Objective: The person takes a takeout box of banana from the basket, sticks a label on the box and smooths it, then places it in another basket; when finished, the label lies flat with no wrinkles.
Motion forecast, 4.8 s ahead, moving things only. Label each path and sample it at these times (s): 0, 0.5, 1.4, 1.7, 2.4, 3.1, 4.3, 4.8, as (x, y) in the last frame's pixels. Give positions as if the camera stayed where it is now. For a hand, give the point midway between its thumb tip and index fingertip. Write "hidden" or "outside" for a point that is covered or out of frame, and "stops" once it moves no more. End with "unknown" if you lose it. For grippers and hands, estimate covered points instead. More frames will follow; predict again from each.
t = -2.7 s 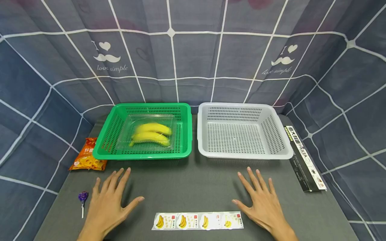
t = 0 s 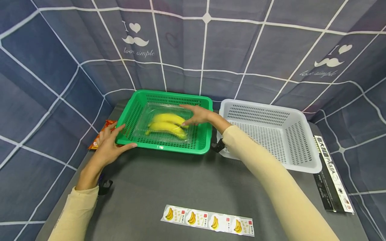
clear plastic box of bananas: (165, 124) (165, 124) (176, 119) (183, 118) (200, 135) (207, 163) (212, 189) (212, 185)
right hand: (178, 115) (179, 115) (193, 107) (203, 105) (227, 121) (238, 150) (236, 178) (237, 174)

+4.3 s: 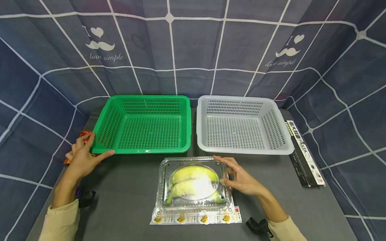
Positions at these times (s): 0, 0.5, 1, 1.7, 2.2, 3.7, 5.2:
strip of banana labels: (196, 219) (196, 219) (196, 219) (196, 219) (196, 219) (195, 215) (186, 220)
white banana label sticker: (208, 219) (208, 219) (208, 219) (208, 219) (208, 219) (207, 214) (198, 220)
left hand: (98, 141) (98, 141) (98, 141) (98, 142) (121, 162) (165, 225) (150, 227)

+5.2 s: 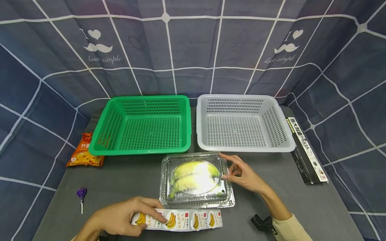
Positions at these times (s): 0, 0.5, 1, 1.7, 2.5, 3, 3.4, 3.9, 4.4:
strip of banana labels: (188, 220) (192, 191) (202, 171) (206, 171) (194, 153) (193, 143) (195, 143) stops
white banana label sticker: (200, 220) (205, 196) (210, 171) (207, 166) (205, 161) (200, 152) stops
left hand: (152, 228) (162, 191) (167, 171) (172, 166) (164, 146) (171, 141) (184, 151) (190, 156) (191, 156)
right hand: (221, 167) (222, 170) (217, 168) (217, 181) (210, 162) (206, 158) (207, 156) (207, 153) (207, 151)

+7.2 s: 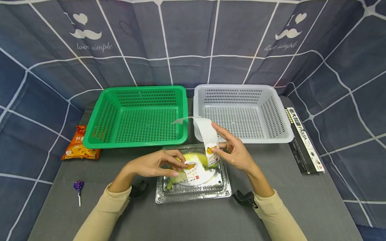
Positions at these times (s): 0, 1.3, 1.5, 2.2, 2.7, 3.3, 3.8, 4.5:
strip of banana labels: (201, 122) (202, 123) (202, 124) (201, 139) (198, 147) (194, 153) (178, 176) (167, 212)
left hand: (180, 173) (187, 178) (187, 178) (180, 156) (184, 154) (180, 157) (160, 183) (146, 217)
right hand: (213, 139) (213, 142) (213, 142) (210, 150) (210, 157) (211, 157) (216, 154) (213, 156)

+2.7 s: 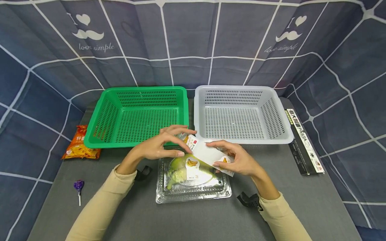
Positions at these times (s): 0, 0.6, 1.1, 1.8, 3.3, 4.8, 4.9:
strip of banana labels: (198, 147) (195, 153) (178, 176) (167, 212) (170, 214) stops
left hand: (185, 154) (181, 157) (161, 182) (146, 217) (160, 170) stops
right hand: (210, 157) (212, 157) (216, 154) (213, 157) (212, 164) (267, 133) (267, 132)

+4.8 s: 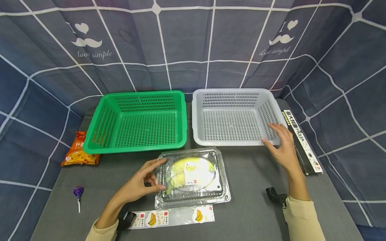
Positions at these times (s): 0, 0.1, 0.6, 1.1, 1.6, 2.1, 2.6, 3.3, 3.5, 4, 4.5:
clear plastic box of bananas: (192, 177) (192, 176) (192, 176) (192, 177) (192, 177) (188, 179) (188, 183) (182, 169) (184, 156) (196, 131) (200, 121)
white banana label sticker: (191, 173) (191, 173) (191, 173) (191, 173) (191, 173) (189, 176) (188, 181) (182, 166) (183, 153) (195, 126) (199, 116)
left hand: (162, 175) (162, 175) (162, 175) (162, 176) (162, 176) (159, 178) (156, 179) (144, 167) (144, 154) (161, 126) (168, 115)

